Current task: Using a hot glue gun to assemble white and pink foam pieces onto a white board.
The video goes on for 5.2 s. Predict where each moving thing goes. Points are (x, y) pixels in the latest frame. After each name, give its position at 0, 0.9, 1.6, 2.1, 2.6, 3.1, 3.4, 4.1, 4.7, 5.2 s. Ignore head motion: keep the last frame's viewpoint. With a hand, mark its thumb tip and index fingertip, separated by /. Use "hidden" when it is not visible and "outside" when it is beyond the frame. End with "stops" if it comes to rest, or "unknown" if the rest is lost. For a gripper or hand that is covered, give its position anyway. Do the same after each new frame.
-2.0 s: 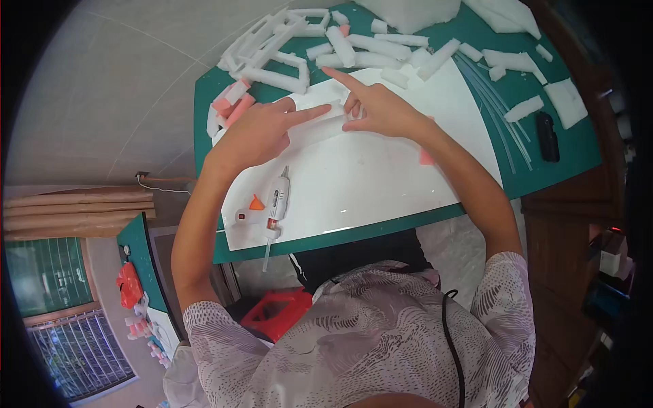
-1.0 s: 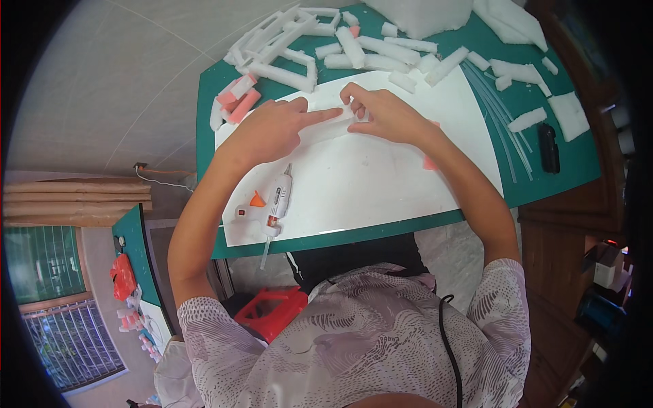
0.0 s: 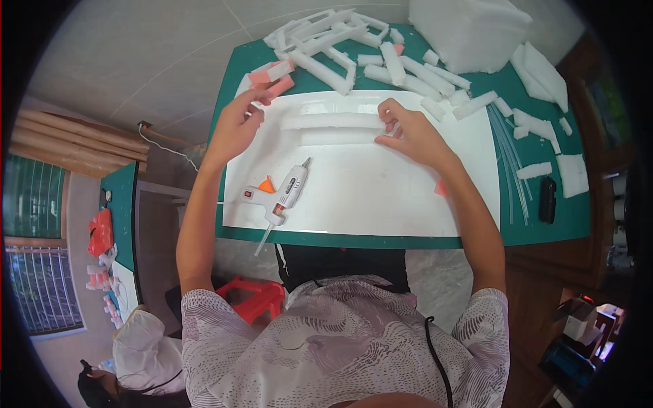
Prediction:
left hand: (262, 116)/(272, 96) (290, 143)/(294, 117) (285, 117)/(293, 114) (289, 122)/(292, 117) (292, 124)/(294, 118) (290, 125)/(293, 119) (290, 124)/(293, 118) (289, 124)/(293, 117) (284, 103)/(291, 102) (306, 144)/(298, 96)
right hand: (378, 141)/(383, 121) (382, 142)/(388, 119) (381, 142)/(386, 120) (382, 142)/(386, 120) (380, 141)/(387, 120) (381, 143)/(385, 120) (381, 142)/(386, 119) (379, 141)/(384, 120) (385, 120)/(389, 102) (383, 123)/(381, 102)

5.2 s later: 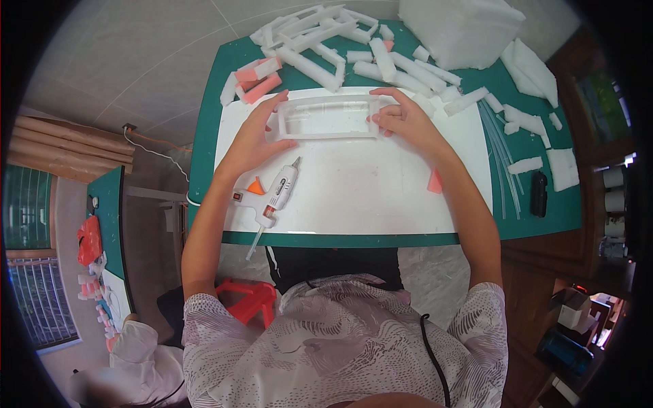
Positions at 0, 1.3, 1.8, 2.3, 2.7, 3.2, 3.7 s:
white foam rectangular frame: (329, 116) (320, 119) (319, 122) (320, 123) (319, 122) (319, 123) (301, 110)
left hand: (295, 143)/(286, 94) (284, 147)/(277, 102) (285, 149)/(278, 107) (284, 148)/(276, 106) (282, 149)/(274, 107) (284, 149)/(275, 107) (272, 141)/(253, 101)
right hand: (373, 120)/(371, 99) (365, 142)/(366, 95) (364, 143)/(362, 96) (367, 144)/(361, 98) (366, 142)/(361, 97) (367, 145)/(363, 94) (388, 127)/(386, 93)

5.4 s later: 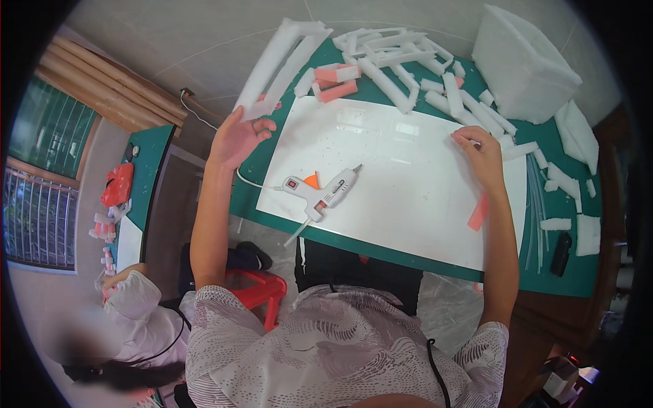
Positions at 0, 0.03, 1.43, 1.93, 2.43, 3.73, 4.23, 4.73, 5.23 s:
white foam rectangular frame: (281, 66) (283, 65) (387, 41) stops
flat white foam strip: (519, 150) (519, 150) (519, 150) (519, 150) (519, 150) (519, 150) (519, 150) (527, 147) (534, 139)
left hand: (242, 108)/(269, 96) (241, 108)/(270, 96) (351, 57)/(353, 23) (282, 95)/(279, 69) (252, 92)/(242, 79) (275, 103)/(270, 89) (276, 103)/(273, 91) stops
right hand: (458, 139)/(457, 137) (459, 139)/(458, 137) (420, 153)/(428, 153) (434, 142)/(432, 139) (458, 141)/(455, 136) (476, 132)/(471, 120) (463, 134)/(464, 122) (498, 139)/(502, 133) (534, 164)/(541, 146)

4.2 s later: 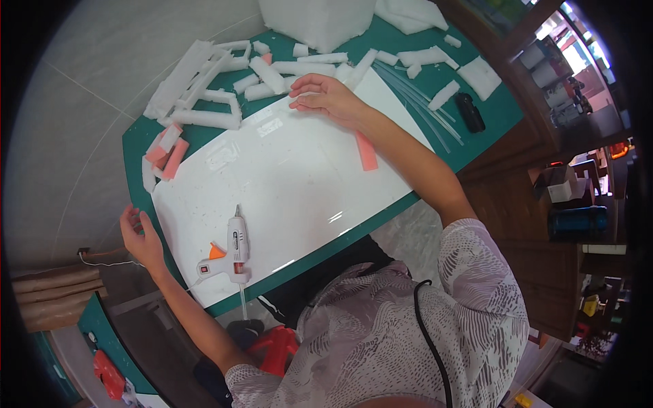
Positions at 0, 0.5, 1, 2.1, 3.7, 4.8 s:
flat white foam strip: (361, 68) (365, 61) (367, 49) (305, 154) stops
thick white foam strip: (278, 87) (278, 87) (278, 87) (278, 87) (340, 19) (304, 145)
thin white foam scrap: (444, 95) (444, 95) (444, 95) (432, 77) hidden (381, 46)
left hand: (140, 214)/(131, 206) (140, 214)/(135, 207) (140, 213)/(135, 206) (145, 210)/(140, 202) (151, 206)/(146, 197) (154, 206)/(150, 198)
right hand: (299, 101)/(292, 90) (334, 76)/(335, 68) (382, 69)/(378, 48) (434, 86)/(436, 81) (375, 26)/(366, 21) (338, 144)/(320, 124)

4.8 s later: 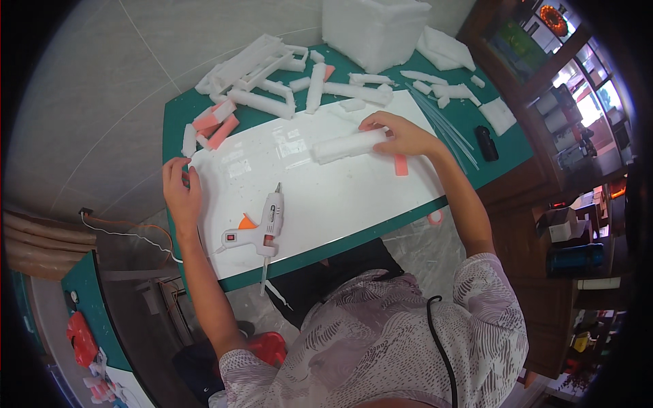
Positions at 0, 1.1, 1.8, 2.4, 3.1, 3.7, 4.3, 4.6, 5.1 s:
thick white foam strip: (350, 145) (346, 151) (343, 153) (339, 145) (349, 123) (349, 125) (346, 127) stops
right hand: (378, 150)/(364, 131) (368, 154)/(363, 139) (367, 156)/(361, 141) (363, 156)/(356, 141) (370, 139)/(370, 122) (368, 135)/(367, 116) (367, 136)/(362, 118) stops

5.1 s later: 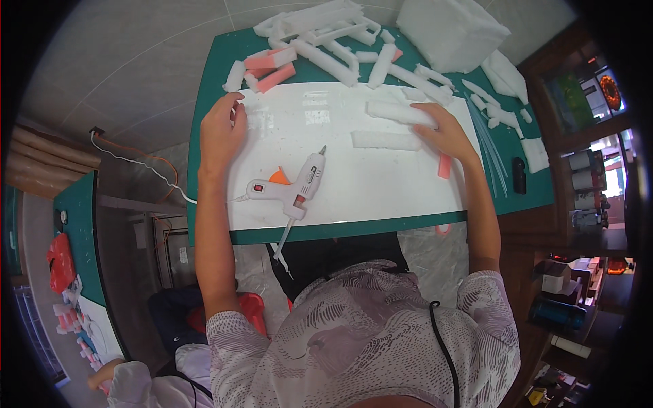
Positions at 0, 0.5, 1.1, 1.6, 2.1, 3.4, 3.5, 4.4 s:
small white foam block: (445, 92) hidden hidden (435, 85) (453, 94) (450, 102) (452, 101) (475, 125)
right hand: (418, 128)/(415, 108) (424, 111)/(420, 97) (419, 92)/(418, 79) (438, 85)/(436, 79) (451, 93)/(452, 90) (455, 93)/(447, 93) (455, 94)/(448, 94) (475, 105)/(479, 97)

